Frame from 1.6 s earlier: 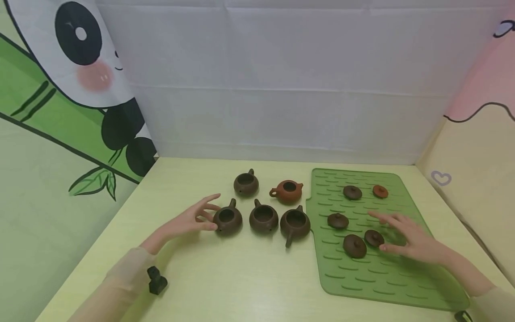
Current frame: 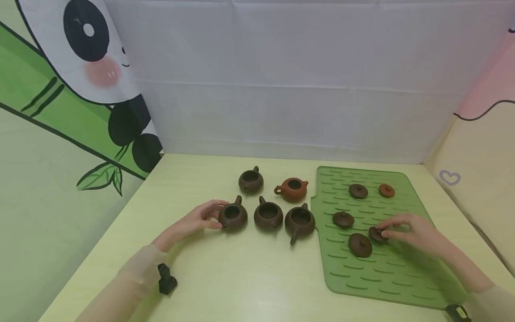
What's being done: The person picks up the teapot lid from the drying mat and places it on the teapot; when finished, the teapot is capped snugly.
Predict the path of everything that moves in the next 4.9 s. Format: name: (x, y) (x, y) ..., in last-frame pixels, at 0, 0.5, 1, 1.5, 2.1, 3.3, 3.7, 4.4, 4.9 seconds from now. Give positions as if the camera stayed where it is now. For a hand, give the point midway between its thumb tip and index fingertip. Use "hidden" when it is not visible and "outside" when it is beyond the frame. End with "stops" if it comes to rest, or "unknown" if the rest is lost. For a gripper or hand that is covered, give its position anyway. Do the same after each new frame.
dark brown teapot lid: (377, 234) (363, 214) (338, 196) (302, 184) (262, 184) (231, 210) stops
right hand: (371, 230) (357, 211) (332, 193) (297, 182) (256, 182) (224, 205) (224, 208) (225, 206) (229, 203)

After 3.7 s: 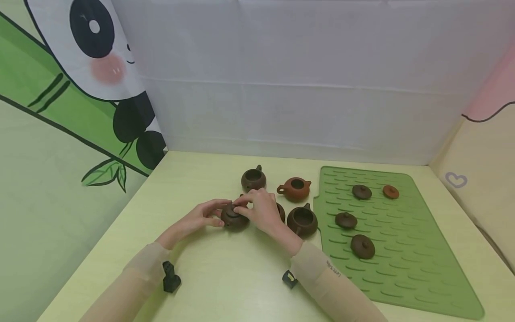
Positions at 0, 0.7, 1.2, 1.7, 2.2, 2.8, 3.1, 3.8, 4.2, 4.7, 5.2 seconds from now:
left hand: (222, 211) (222, 211) (221, 211) (221, 212) (218, 209) (225, 192) (236, 195) (251, 206) (255, 209) stops
right hand: (227, 207) (228, 205) (232, 202) (246, 202) (272, 204) (314, 212) (337, 217) (351, 232) (354, 241) stops

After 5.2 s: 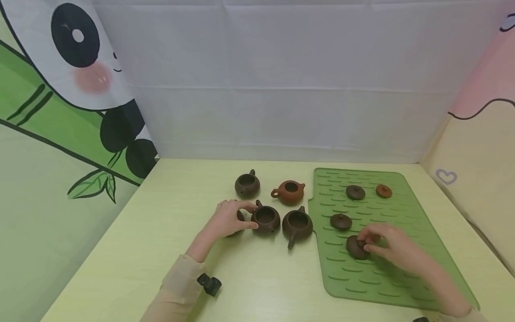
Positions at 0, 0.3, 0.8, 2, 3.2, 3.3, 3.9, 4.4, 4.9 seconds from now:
large dark brown teapot lid: (358, 247) (358, 247) (356, 242) (313, 205) (270, 203) (268, 204) (265, 211) stops
right hand: (352, 244) (351, 244) (349, 241) (308, 204) (266, 200) (264, 201) (259, 207) stops

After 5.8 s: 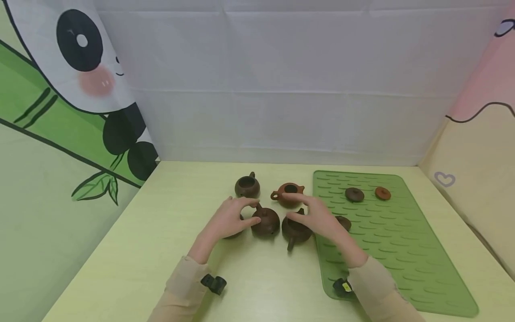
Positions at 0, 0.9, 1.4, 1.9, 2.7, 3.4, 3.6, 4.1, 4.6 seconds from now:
dark brown teapot lid: (343, 223) (343, 223) (343, 223) (340, 223) (340, 223) (331, 212) (327, 211) (315, 207) (306, 211)
left hand: (252, 209) (273, 213) (280, 216) (282, 221) stops
right hand: (277, 203) (313, 198) (329, 201) (333, 215) (334, 218) (327, 209) (323, 207) (311, 204) (302, 209)

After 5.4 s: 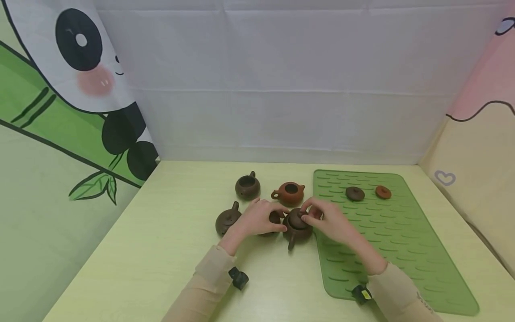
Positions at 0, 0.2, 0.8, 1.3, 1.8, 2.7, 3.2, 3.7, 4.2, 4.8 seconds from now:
left hand: (281, 221) (281, 221) (280, 218) (261, 193) (236, 174) (232, 182) stops
right hand: (294, 215) (293, 216) (292, 218) (292, 218) (292, 218) (300, 213) (316, 198) (333, 179) (347, 177) (348, 184)

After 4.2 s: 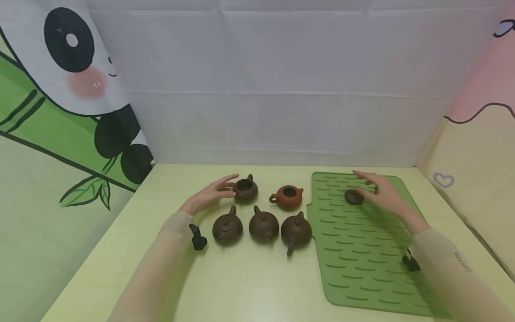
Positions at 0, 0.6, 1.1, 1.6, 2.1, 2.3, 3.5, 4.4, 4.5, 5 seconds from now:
dark brown teapot lid: (354, 197) (354, 197) (353, 196) (353, 195) (355, 196) (353, 194) (331, 181) (294, 173) (289, 172) (268, 169)
right hand: (346, 180) (348, 187) (346, 190) (346, 192) (347, 192) (346, 190) (324, 178) (287, 170) (282, 170) (261, 166)

